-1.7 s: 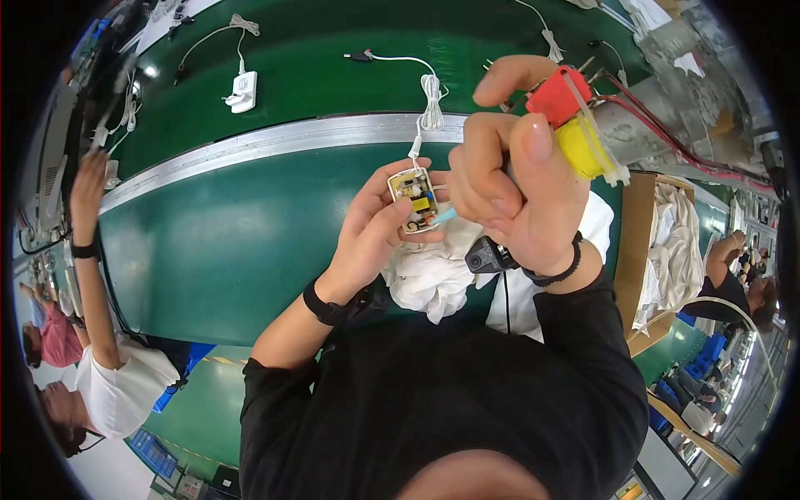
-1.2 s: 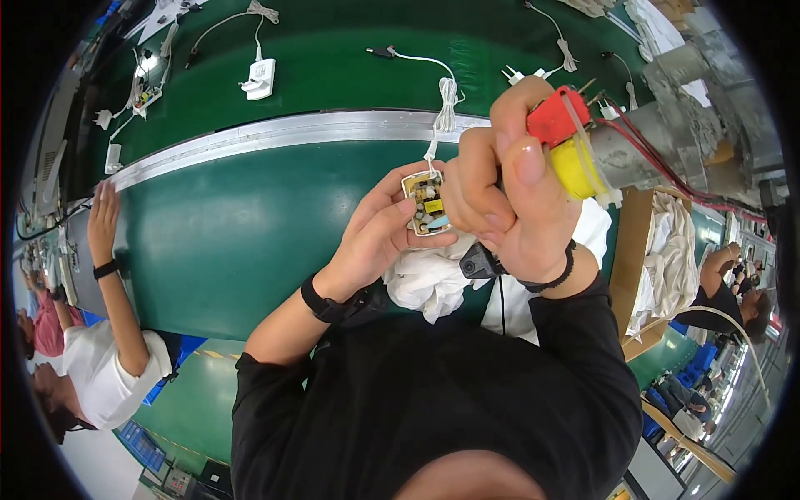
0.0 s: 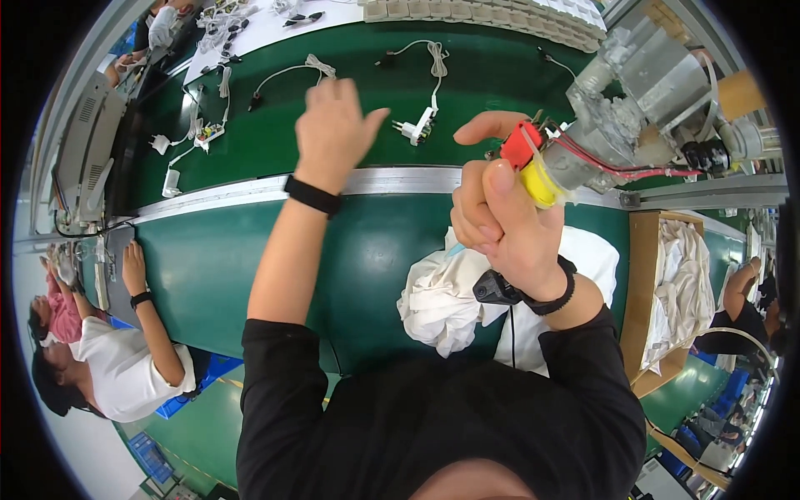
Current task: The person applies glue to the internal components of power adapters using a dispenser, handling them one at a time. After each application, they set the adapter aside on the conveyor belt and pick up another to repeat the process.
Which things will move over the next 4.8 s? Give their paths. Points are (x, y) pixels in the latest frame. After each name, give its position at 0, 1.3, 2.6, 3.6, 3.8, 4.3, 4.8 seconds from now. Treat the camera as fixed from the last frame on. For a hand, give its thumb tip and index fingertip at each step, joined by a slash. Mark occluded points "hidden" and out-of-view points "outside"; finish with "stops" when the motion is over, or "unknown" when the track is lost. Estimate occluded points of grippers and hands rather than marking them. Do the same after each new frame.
glue dispenser with red switch and blue nozzle: (540, 182) (588, 133) (608, 182) (591, 170) (575, 175) (580, 151) (584, 125)
white power adapter with cord: hidden (425, 229) (427, 199) (474, 49) (433, 94) stops
white power adapter with cord: (209, 132) (209, 132) (209, 132) (209, 132) (209, 132) (293, 92) (410, 210)
left hand: (378, 110)/(352, 92) (437, 234)/(446, 195) (413, 183)/(443, 160) (476, 74)/(477, 50) (432, 93)/(420, 78) (298, 97)/(288, 84) (417, 206)/(428, 179)
right hand: (503, 159)/(461, 137) (540, 104)/(517, 108) (571, 156)/(523, 136) (579, 130)/(499, 99) (558, 134)/(486, 109) unknown

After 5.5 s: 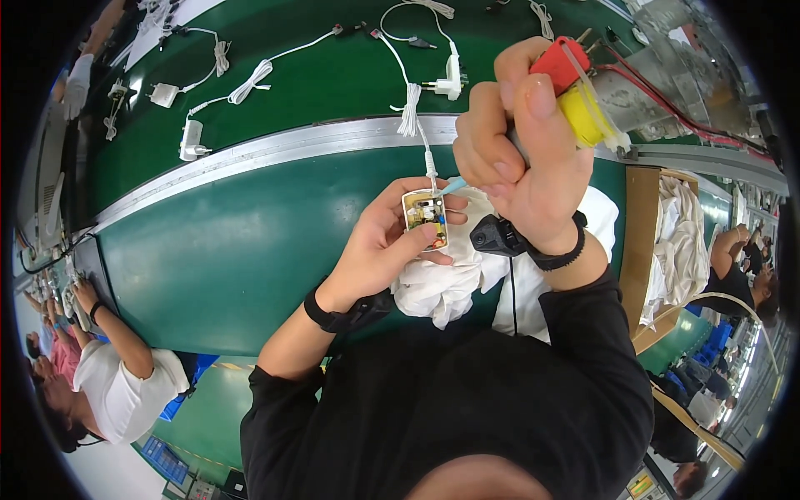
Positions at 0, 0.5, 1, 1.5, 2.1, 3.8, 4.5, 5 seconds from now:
glue dispenser with red switch and blue nozzle: (582, 117) (583, 152) (602, 151) (574, 161) (631, 125) (574, 51) (543, 45) (516, 73)
white power adapter with cord: (425, 220) (406, 198) (410, 197) (389, 203) (341, 114) (381, 41) stops
white power adapter with cord: (191, 140) (191, 140) (191, 140) (191, 140) (191, 140) (367, 175) (363, 182) (340, 166)
left hand: (437, 229)/(446, 185) (409, 199)/(418, 162) (411, 198)/(424, 159) (399, 188)/(430, 159) (392, 72)/(420, 64) (412, 194)/(424, 165) (411, 202)/(424, 159) (390, 177)/(403, 139)
right hand: (551, 70)/(495, 84) (548, 139)/(495, 122) (593, 125)/(484, 93) (546, 149)/(471, 120) (611, 60)/(452, 11) (560, 12)/(461, 4) (512, 4)/(435, 8) (514, 21)/(426, 55)

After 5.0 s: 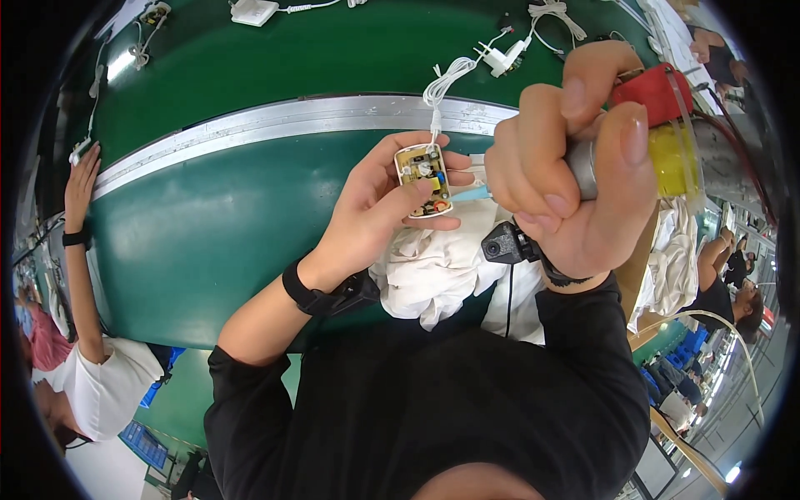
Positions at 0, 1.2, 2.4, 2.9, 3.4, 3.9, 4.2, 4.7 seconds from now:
glue dispenser with red switch and blue nozzle: (671, 160) (670, 199) (685, 205) (710, 144) (705, 159) (728, 209) (725, 254) (741, 299)
white power adapter with cord: (422, 180) hidden (634, 121) hidden hidden hidden hidden hidden
white power adapter with cord: (254, 11) hidden outside (444, 189) (446, 220) (425, 211) (414, 220) (393, 240)
right hand: (679, 111)/(583, 94) (674, 121)/(516, 46) (697, 164)/(546, 67) (707, 90)/(590, 19) (711, 112)/(601, 62) unknown

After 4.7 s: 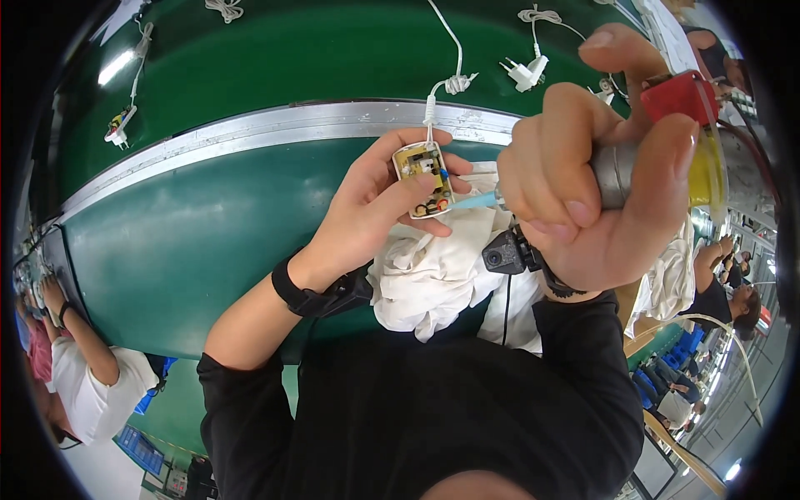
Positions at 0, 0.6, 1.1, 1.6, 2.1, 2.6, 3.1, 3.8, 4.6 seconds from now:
glue dispenser with red switch and blue nozzle: (704, 170) (686, 178) (714, 197) (700, 194) (676, 171) (666, 161) (677, 113) (678, 120) (684, 149)
white power adapter with cord: (424, 179) (405, 181) (495, 56) (572, 43) (572, 43) (572, 43) (572, 43) hidden hidden
white power adapter with cord: outside outside outside outside outside outside (463, 188) (469, 198) (452, 170)
left hand: (429, 176)/(448, 137) (425, 163)/(455, 135) (487, 32)/(509, 29) (447, 3)/outside outside outside (456, 188)/(467, 151) (460, 212)/(479, 161) (430, 173)/(448, 133)
right hand: (721, 112)/(587, 73) (685, 120)/(523, 54) (717, 154)/(582, 50) (706, 147)/(588, 71) (663, 124)/(573, 71) (651, 121)/(565, 65) (652, 50)/(582, 26) (651, 60)/(594, 62) (681, 90)/(582, 80)

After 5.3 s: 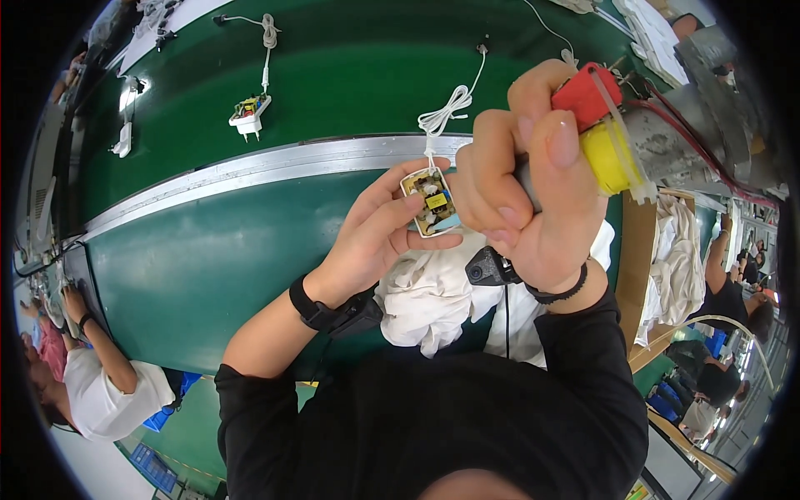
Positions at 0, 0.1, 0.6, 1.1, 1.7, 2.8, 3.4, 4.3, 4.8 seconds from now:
glue dispenser with red switch and blue nozzle: (609, 157) (610, 161) (634, 149) (622, 137) (619, 136) (612, 132) (604, 155) (604, 172) (622, 159)
white power adapter with cord: (430, 201) (427, 201) (422, 137) (400, 114) stops
white power adapter with cord: (249, 114) (249, 114) (249, 114) (289, 115) (420, 225) (436, 238) (412, 216) (423, 219) (439, 220)
left hand: (417, 193)/(444, 165) (415, 194)/(441, 164) (426, 142)/(430, 111) (299, 80)/(271, 79) (427, 211)/(429, 178) (449, 241)/(458, 195) (423, 211)/(434, 172) (421, 202)/(447, 172) (424, 202)/(448, 171)
right hand: (592, 125)/(507, 127) (595, 116)/(504, 113) (610, 82)/(498, 55) (590, 78)/(508, 56) (567, 93)/(516, 71) (585, 77)/(505, 71) (580, 110)/(517, 126) (578, 132)/(517, 145) (607, 112)/(501, 79)

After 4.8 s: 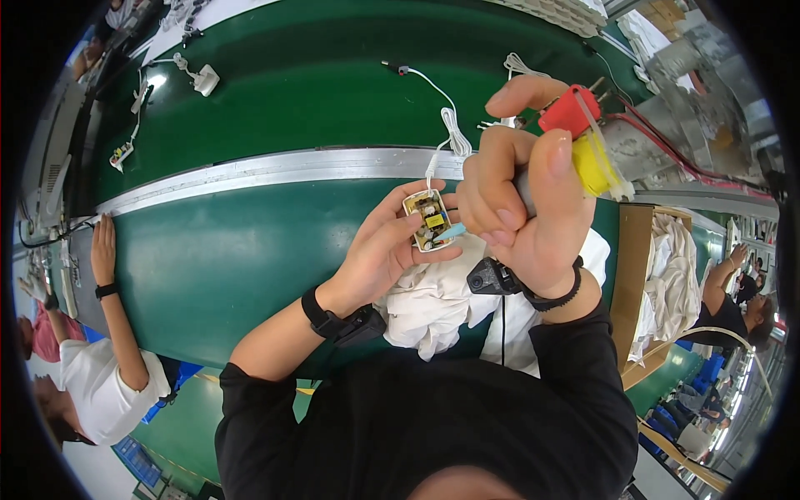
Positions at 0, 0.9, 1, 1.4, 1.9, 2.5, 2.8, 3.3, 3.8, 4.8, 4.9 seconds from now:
glue dispenser with red switch and blue nozzle: (592, 164) (595, 152) (596, 151) (597, 147) (589, 156) (577, 169) (593, 177) (573, 241) (558, 296) (612, 251) (614, 251)
white power adapter with cord: (429, 220) (390, 112) stops
white power adapter with cord: (205, 80) (226, 67) (226, 66) (261, 98) (395, 268) (379, 274) (372, 268) (347, 289) (336, 314) (304, 151) (334, 107)
left hand: (417, 211)/(441, 184) (239, 52)/(223, 44) (233, 68)/(218, 63) (244, 89)/(274, 72) (422, 251)/(431, 219) (428, 271)/(437, 227) (416, 258)/(424, 219) (400, 253)/(411, 210) (390, 254)/(417, 211) (409, 121)/(415, 76) (416, 90)/(416, 43)

